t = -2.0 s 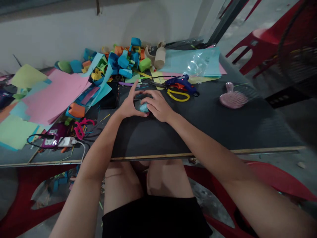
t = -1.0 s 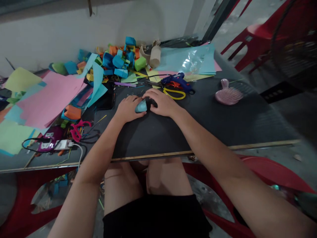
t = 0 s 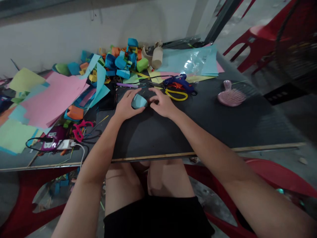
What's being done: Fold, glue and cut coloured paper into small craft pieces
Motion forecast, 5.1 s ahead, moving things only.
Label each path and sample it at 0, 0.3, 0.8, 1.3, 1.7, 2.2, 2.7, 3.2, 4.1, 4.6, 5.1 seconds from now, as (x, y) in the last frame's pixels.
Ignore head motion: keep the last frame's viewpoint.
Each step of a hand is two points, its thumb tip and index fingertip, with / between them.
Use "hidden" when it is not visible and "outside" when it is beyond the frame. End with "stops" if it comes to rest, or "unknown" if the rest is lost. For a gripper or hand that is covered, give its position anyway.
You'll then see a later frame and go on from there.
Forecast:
light blue and pink paper craft: (139, 102) (142, 103) (142, 108) (140, 110) (142, 106) (138, 103) (142, 100) (140, 101) (140, 104) (142, 105) (141, 112)
left hand: (145, 108)/(141, 91) (141, 98)/(135, 101) (142, 100)/(142, 100) (142, 101)/(143, 104) (141, 99)/(142, 96) (143, 112)/(136, 87) (143, 108)/(139, 85) (140, 107)/(142, 99) (146, 114)/(140, 95) (148, 113)/(144, 95) (145, 112)/(145, 100)
right hand: (151, 105)/(147, 89) (142, 116)/(143, 88) (142, 116)/(145, 82) (142, 117)/(142, 84) (141, 114)/(138, 93) (145, 111)/(143, 89) (142, 110)/(145, 83) (141, 111)/(145, 82) (128, 86)/(127, 83) unknown

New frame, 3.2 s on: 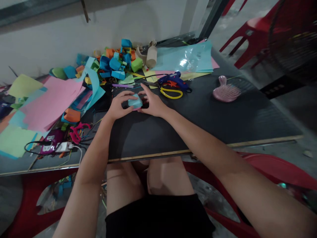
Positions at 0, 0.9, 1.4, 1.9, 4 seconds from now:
light blue and pink paper craft: (135, 102) (136, 104) (137, 105) (137, 112) (123, 106)
purple pen: (123, 86) (117, 86) hidden hidden (162, 94)
left hand: (135, 107)/(137, 100) (142, 114)/(135, 96) (143, 113)/(139, 96) (140, 113)/(140, 101) (109, 89)/(109, 91)
right hand: (137, 111)/(139, 83) (123, 87)/(122, 85) unknown

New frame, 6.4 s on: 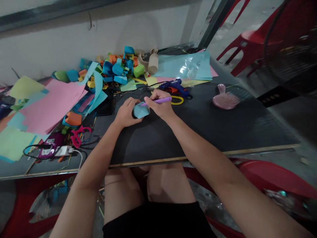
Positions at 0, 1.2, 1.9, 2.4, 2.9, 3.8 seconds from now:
light blue and pink paper craft: (141, 111) (140, 112) (139, 109) hidden hidden (86, 69)
purple pen: (157, 102) (154, 105) (166, 98) (154, 104) (150, 102) (155, 98)
right hand: (145, 97)/(154, 105) (142, 103)/(151, 108) (157, 88)/(165, 98) (148, 95)/(154, 103) (146, 88)/(149, 100) (152, 87)/(153, 98)

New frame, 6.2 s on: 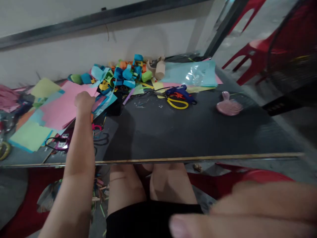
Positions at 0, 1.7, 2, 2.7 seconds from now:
stack of pink paper sheets: (67, 104) (150, 102) (151, 102) (144, 100)
light blue paper sheets: (40, 119) (128, 89) (130, 86) (68, 100)
left hand: (94, 98)/(88, 98) (149, 120)/(151, 120) (139, 115)/(134, 109) (122, 110)/(112, 106)

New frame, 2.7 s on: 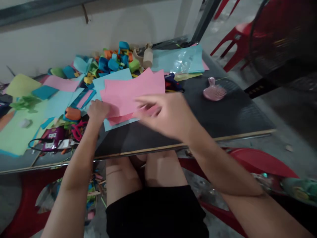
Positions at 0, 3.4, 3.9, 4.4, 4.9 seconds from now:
stack of pink paper sheets: (133, 94) (135, 96) (134, 94) (142, 92) (138, 100)
pink paper sheet: hidden hidden (90, 91) (56, 108) (28, 121)
left hand: (111, 106)/(101, 102) (103, 100)/(101, 99) (99, 96)/(93, 95) unknown
right hand: (140, 114)/(135, 104) (165, 99)/(166, 99) (166, 99)/(167, 100) (168, 98)/(168, 99) (163, 101)/(164, 102)

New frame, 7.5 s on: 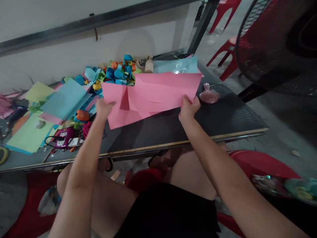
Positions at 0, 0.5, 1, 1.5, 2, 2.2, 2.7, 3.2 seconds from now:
stack of pink paper sheets: (156, 96) (140, 110) (136, 118) (138, 129) (144, 118) (148, 122) (142, 121) (140, 105)
pink paper sheet: (118, 102) (104, 100) (75, 96) stops
dark blue glue gun: (167, 85) (167, 85) (167, 85) (167, 85) (167, 85) (166, 85) (175, 83) (177, 86)
right hand: (184, 95)/(186, 95) (164, 104)/(167, 96) (162, 110)/(160, 96) (161, 109)/(153, 98) (158, 95)/(161, 81) (170, 92)/(173, 86) (178, 84)/(184, 79) (150, 98)/(151, 100)

